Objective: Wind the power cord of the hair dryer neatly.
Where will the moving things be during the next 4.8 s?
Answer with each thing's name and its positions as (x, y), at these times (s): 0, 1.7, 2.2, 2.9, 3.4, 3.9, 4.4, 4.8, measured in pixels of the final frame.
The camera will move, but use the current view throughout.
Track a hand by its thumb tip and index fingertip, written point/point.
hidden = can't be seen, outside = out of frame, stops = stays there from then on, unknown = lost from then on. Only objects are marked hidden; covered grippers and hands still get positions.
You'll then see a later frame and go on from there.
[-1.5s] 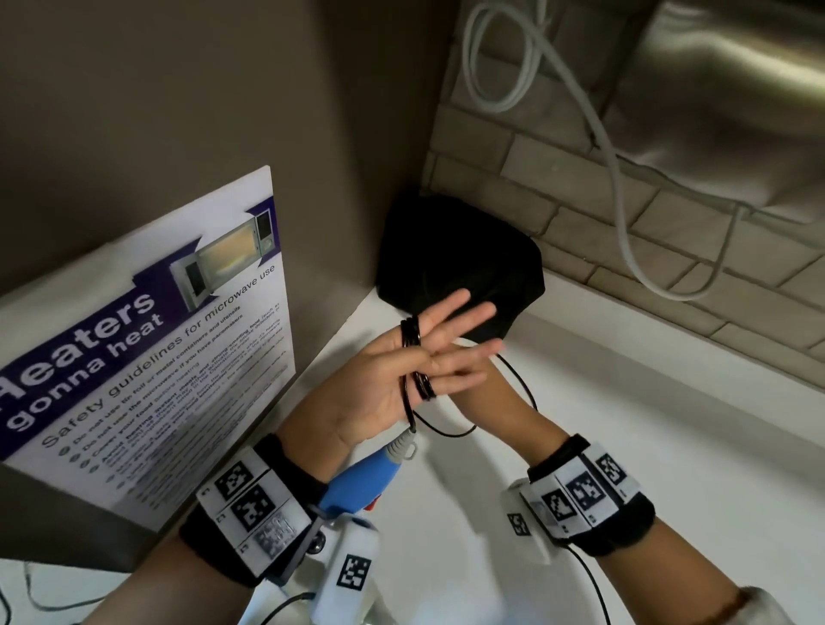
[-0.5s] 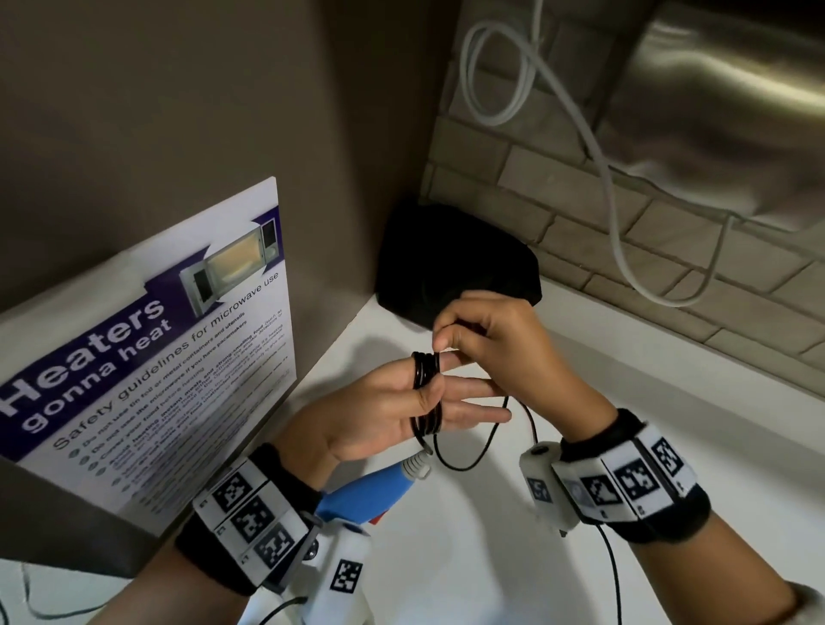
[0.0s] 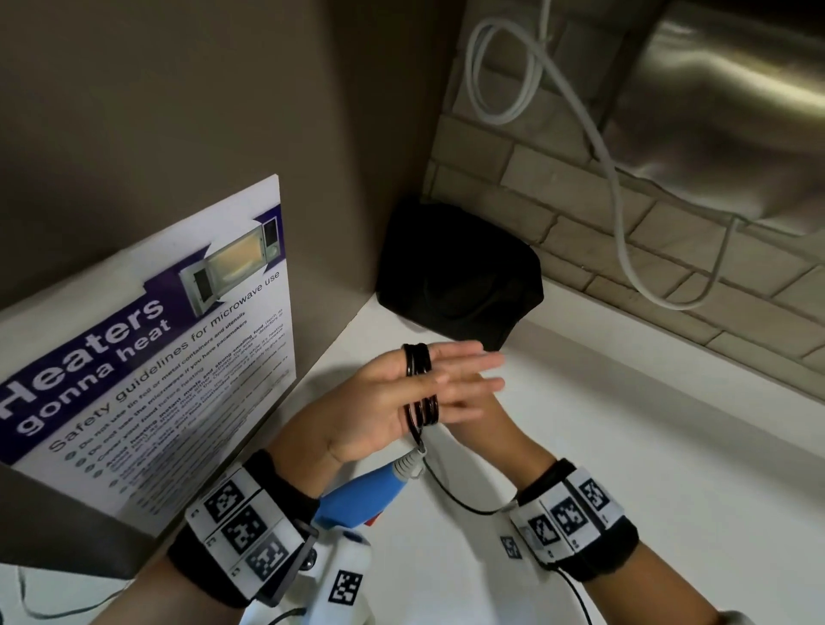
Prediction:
blue and white hair dryer: (351, 508) (355, 512) (351, 514) (350, 505) (358, 487) (345, 514) stops
black power cord with plug: (420, 387) (427, 409) (431, 406) (399, 364) (402, 365) (422, 390) (419, 389) (404, 360)
left hand: (449, 378)/(480, 354) (461, 368)/(507, 370) (470, 416)/(509, 380) (434, 371)/(438, 296) (429, 357)/(420, 310) (449, 366)/(486, 348) (449, 365)/(489, 343) (430, 360)/(452, 306)
right hand: (436, 405)/(421, 419) (444, 361)/(449, 369) unknown

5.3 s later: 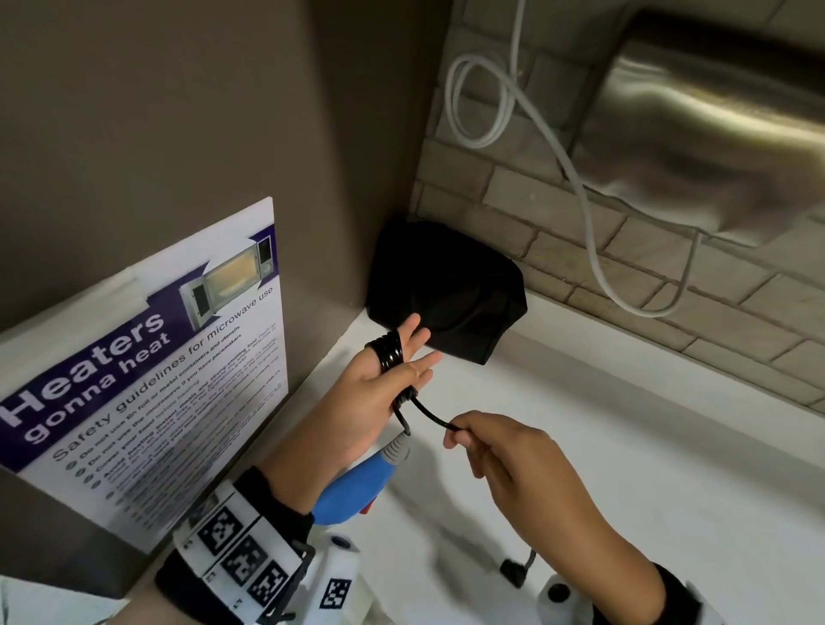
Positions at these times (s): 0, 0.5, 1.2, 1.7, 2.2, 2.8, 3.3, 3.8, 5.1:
blue and white hair dryer: (343, 503) (342, 517) (330, 520) (337, 502) (341, 500) (340, 501) (345, 503) (343, 509) (334, 515)
black power cord with plug: (393, 367) (427, 417) (384, 397) (383, 381) (396, 380) (389, 382) (390, 377) (413, 387) (420, 420)
left hand: (421, 365)/(423, 315) (446, 382)/(481, 395) (399, 352)/(449, 348) (379, 335)/(416, 327) (403, 345)/(422, 334) (412, 353)/(427, 324) (411, 351)/(419, 315) (434, 379)/(449, 353) (437, 380)/(430, 416)
right hand: (465, 438)/(446, 451) (461, 373)/(449, 377) (424, 393)/(410, 409) (427, 444)/(403, 444) (443, 412)/(439, 425) (426, 416)/(415, 390) (430, 408)/(414, 388) (470, 384)/(446, 367) (431, 379)/(427, 382)

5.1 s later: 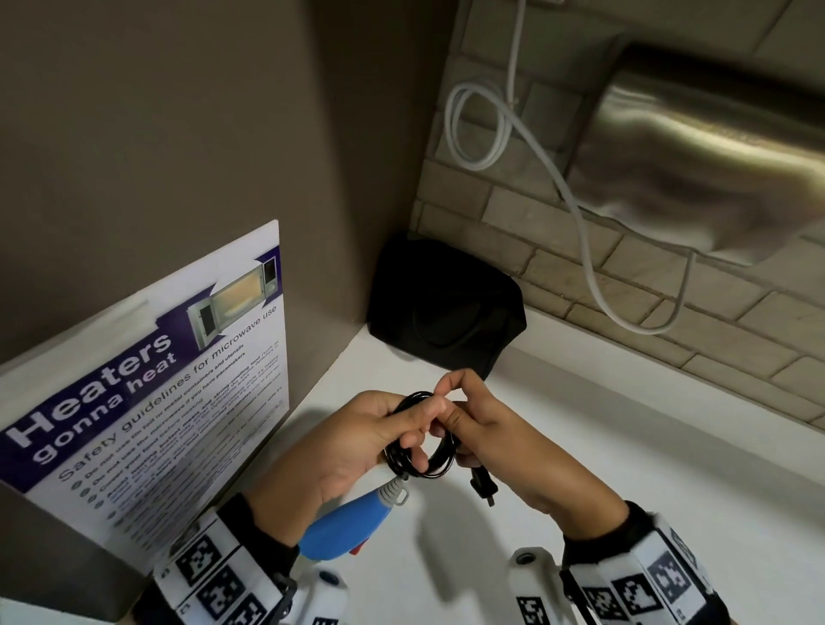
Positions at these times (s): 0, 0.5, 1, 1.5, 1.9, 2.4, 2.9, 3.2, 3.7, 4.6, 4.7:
blue and white hair dryer: (335, 535) (271, 533) (267, 535) (259, 531) (307, 589) (244, 525) (246, 532) (241, 529) (241, 527) (322, 518) (318, 519)
black power cord with plug: (421, 438) (437, 407) (437, 416) (437, 427) (436, 431) (434, 436) (441, 448) (435, 441) (432, 435) (407, 403) (406, 405)
left hand: (439, 398)/(431, 435) (433, 414)/(424, 427) (414, 413)/(419, 413) (412, 421)/(429, 410) (432, 427)/(423, 441) (403, 432)/(405, 437) (416, 448)/(418, 444) (411, 438)/(411, 428) (399, 439)/(411, 422) (381, 398)/(391, 408) (380, 398)/(389, 414)
right hand: (432, 397)/(428, 399) (463, 381)/(443, 366) (452, 402)/(430, 366) (450, 415)/(446, 441) (453, 409)/(453, 437) (505, 419)/(472, 419) (436, 368)/(417, 378) (445, 372)/(430, 388) (437, 382)/(422, 404) (469, 437)/(451, 395) (489, 435)/(466, 402)

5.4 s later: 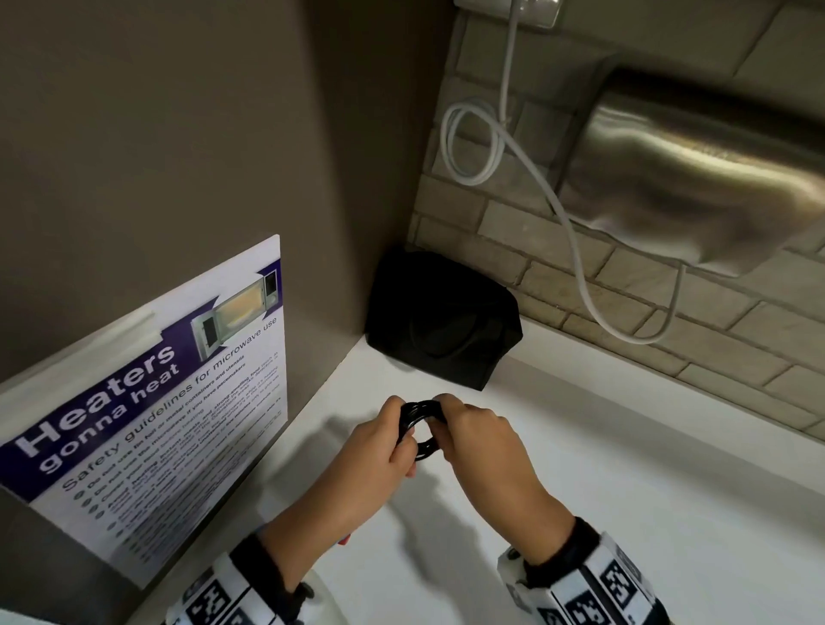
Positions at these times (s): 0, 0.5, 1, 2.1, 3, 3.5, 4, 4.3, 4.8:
blue and white hair dryer: (322, 599) (330, 536) (330, 542) (335, 542) (337, 543) (345, 541) (270, 536) (349, 541) (364, 531)
black power cord with plug: (420, 427) (413, 424) (423, 427) (423, 423) (425, 418) (431, 418) (425, 408) (437, 409) (429, 408)
left hand: (406, 431)/(410, 436) (395, 417)/(402, 428) (408, 421)/(411, 434) (410, 415)/(411, 441) (408, 410)/(416, 411) (416, 403)/(423, 431) (407, 408)/(407, 425) (428, 412)/(429, 432) (442, 385)/(441, 408)
right hand: (429, 412)/(432, 411) (431, 418)/(427, 418) (436, 412)/(442, 436) (480, 390)/(463, 407) (458, 400)/(433, 404) (442, 407)/(420, 421) (458, 390)/(424, 394) (459, 382)/(429, 402) (438, 385)/(412, 381)

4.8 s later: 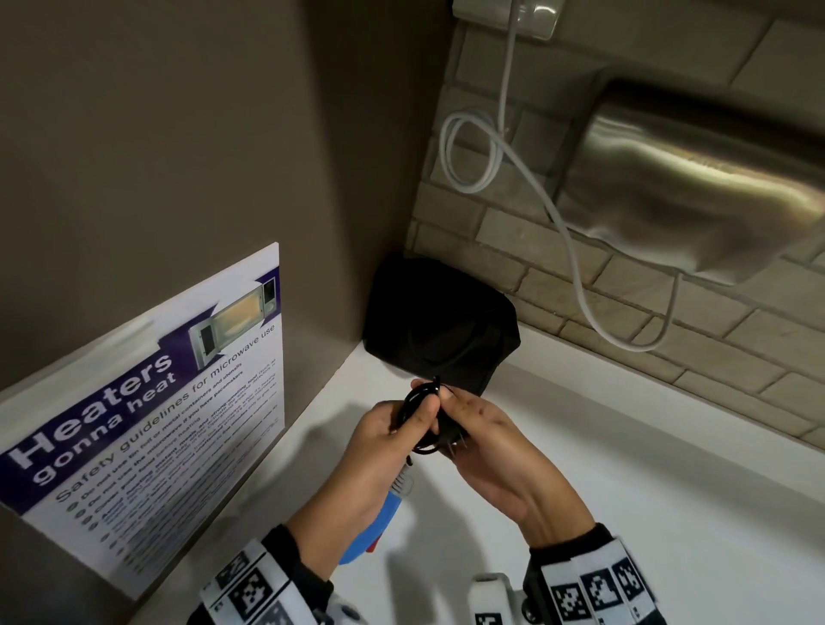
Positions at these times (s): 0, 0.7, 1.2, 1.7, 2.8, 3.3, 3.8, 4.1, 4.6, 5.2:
blue and white hair dryer: (361, 541) (375, 564) (367, 523) (379, 530) (385, 524) (389, 522) (385, 519) (388, 520) (389, 517) (400, 520)
black power cord with plug: (427, 416) (395, 392) (422, 398) (411, 389) (412, 388) (408, 382) (404, 387) (402, 388) (410, 399) (481, 389)
left hand: (440, 393)/(439, 416) (416, 365)/(418, 365) (422, 355)/(450, 377) (421, 346)/(434, 344) (416, 349)/(431, 336) (441, 366)/(432, 350) (430, 347)/(427, 340) (401, 334)/(426, 341) (403, 350)/(445, 357) (424, 478)/(429, 450)
right hand: (436, 393)/(410, 388) (419, 437)/(400, 413) (461, 439)/(443, 423) (447, 427)/(433, 413) (452, 407)/(429, 405) (424, 410)/(420, 409) (403, 461)/(418, 436) (415, 420)/(412, 393) (434, 398)/(412, 404) (496, 392)/(479, 390)

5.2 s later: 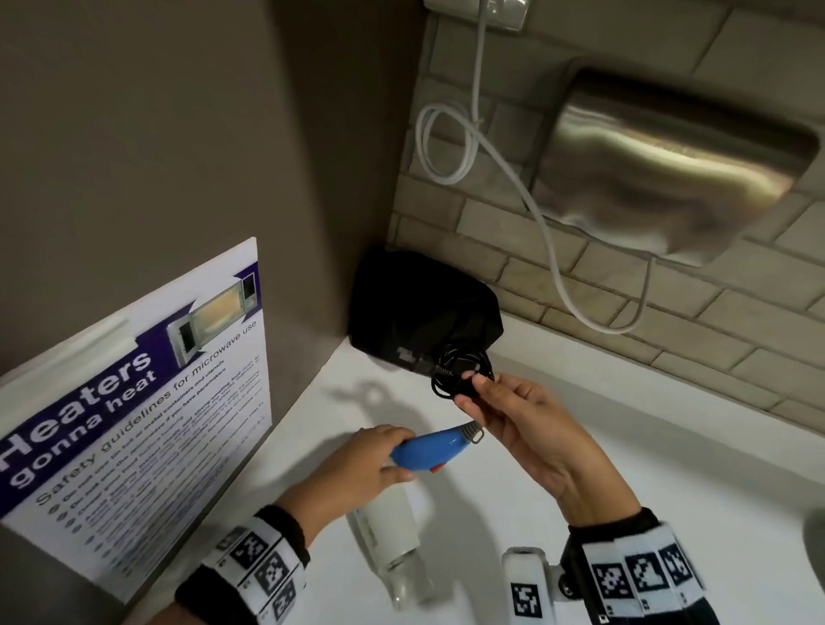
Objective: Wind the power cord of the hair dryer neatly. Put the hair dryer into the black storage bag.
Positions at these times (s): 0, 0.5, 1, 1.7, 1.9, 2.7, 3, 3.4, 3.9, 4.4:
blue and white hair dryer: (391, 509) (428, 563) (430, 571) (462, 585) (457, 578) stops
black power cord with plug: (460, 372) (511, 427) (505, 443) (505, 440) (502, 441) (490, 442) stops
black storage bag: (423, 309) (423, 309) (423, 309) (423, 309) (423, 309) (423, 351) (398, 413) (335, 495) stops
left hand: (412, 466)/(417, 439) (442, 502)/(416, 494) (445, 507)/(426, 492) (444, 505)/(439, 501) (417, 486)/(413, 480) (362, 448)/(369, 440) (398, 460)/(402, 449) (345, 453)/(358, 404) (314, 461)/(311, 441) (309, 456)/(306, 451)
right hand: (479, 378)/(462, 377) (517, 444)/(504, 445) (501, 461)/(493, 476) (502, 466)/(493, 482) (465, 423)/(458, 418) (491, 344)/(489, 334) (478, 384)/(470, 376) (421, 445)/(416, 445) (427, 405)/(405, 431) (421, 432)/(413, 438)

